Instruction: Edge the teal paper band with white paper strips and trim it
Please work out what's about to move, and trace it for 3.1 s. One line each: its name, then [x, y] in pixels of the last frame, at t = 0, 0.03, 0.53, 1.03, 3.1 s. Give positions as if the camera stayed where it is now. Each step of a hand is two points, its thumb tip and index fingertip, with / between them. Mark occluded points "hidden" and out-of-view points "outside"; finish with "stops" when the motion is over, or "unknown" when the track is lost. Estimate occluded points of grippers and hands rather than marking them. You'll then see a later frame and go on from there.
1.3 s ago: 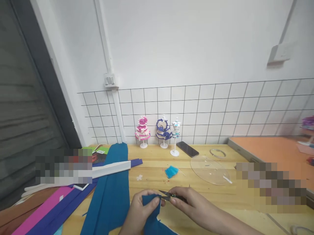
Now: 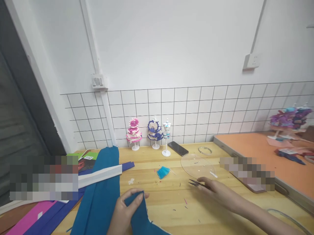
teal paper band with white edging: [146, 227] [146, 226] [150, 232] [127, 206] [179, 226]
yellow and black thread snips: [201, 185] [207, 187] [216, 193] [226, 200] [226, 200]
left hand: [144, 193]/[143, 192] [143, 192]/[142, 192] [135, 187]/[132, 180] [123, 185]/[120, 177] [109, 184]/[106, 182]
right hand: [199, 185]/[196, 184] [204, 188]/[201, 186] [211, 202]/[203, 194] [128, 223]/[130, 192] [222, 230]/outside

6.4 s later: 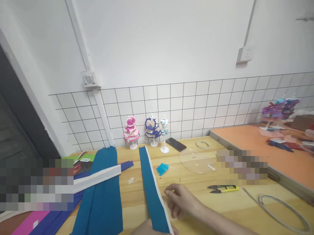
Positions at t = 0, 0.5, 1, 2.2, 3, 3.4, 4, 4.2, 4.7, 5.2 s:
teal paper band with white edging: hidden hidden [155, 193] [154, 184] stops
yellow and black thread snips: [223, 189] [217, 191] [197, 201] [188, 212] [188, 213] [188, 213] [187, 212] [187, 212] [186, 209] [186, 209]
right hand: [165, 191]/[165, 196] [229, 201]/[216, 194] [191, 192]/[192, 207] [185, 203]/[181, 215] [184, 204]/[181, 215] [184, 204]/[179, 216] [183, 204]/[179, 216] [183, 205]/[179, 216] [183, 205]/[181, 216] [184, 204]/[181, 215]

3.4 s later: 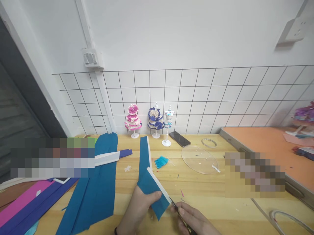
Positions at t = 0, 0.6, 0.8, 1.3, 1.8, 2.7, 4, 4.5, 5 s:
yellow and black thread snips: [182, 216] [181, 214] [181, 214] [181, 211] [181, 212] [183, 214] [183, 212] [181, 212] [188, 207]
left hand: [163, 190]/[159, 178] [164, 191]/[159, 178] [164, 193]/[160, 179] [167, 193]/[161, 181] [167, 194]/[160, 183] [167, 194]/[161, 181] [161, 190]/[161, 174] [161, 187]/[155, 172] [166, 194]/[162, 182]
right hand: [178, 206]/[171, 215] [178, 205]/[172, 215] [177, 206]/[172, 215] [178, 206]/[173, 215] [179, 205]/[174, 214] [179, 205]/[172, 212] [179, 204]/[172, 208] [178, 206]/[175, 215] [186, 195]/[175, 205]

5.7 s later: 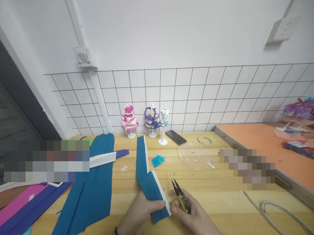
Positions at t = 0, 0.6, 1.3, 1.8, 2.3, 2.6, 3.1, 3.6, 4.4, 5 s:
teal paper band with white edging: [146, 179] [157, 172] [149, 176] [152, 177] [153, 184] [156, 185] [157, 186] [152, 183] [144, 176] [147, 180]
yellow and black thread snips: [182, 197] [185, 192] [179, 203] [176, 206] [185, 198] [183, 200] [181, 206] [191, 183] [179, 198] [184, 194]
left hand: [168, 203]/[163, 189] [166, 193]/[159, 203] [166, 195]/[166, 190] [166, 198]/[172, 204] [169, 199]/[174, 204] [171, 201]/[178, 205] [169, 202]/[172, 195] [164, 197]/[167, 193] [149, 179]/[141, 164] [155, 187]/[144, 166]
right hand: [171, 204]/[171, 195] [174, 198]/[175, 186] [172, 204]/[169, 207] [170, 206]/[168, 210] [173, 199]/[175, 199] [173, 201]/[173, 200] [178, 205]/[172, 199] [182, 183]/[185, 184] [191, 204]/[181, 194] [174, 197]/[176, 200]

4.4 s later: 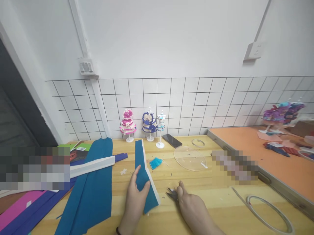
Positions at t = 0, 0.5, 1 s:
teal paper band with white edging: [144, 176] [147, 180] [154, 175]
yellow and black thread snips: [176, 197] [180, 190] hidden
left hand: [148, 178]/[141, 166] [154, 185]/[143, 167] [151, 176]/[146, 174]
right hand: [187, 201]/[178, 193] [171, 193]/[173, 196] unknown

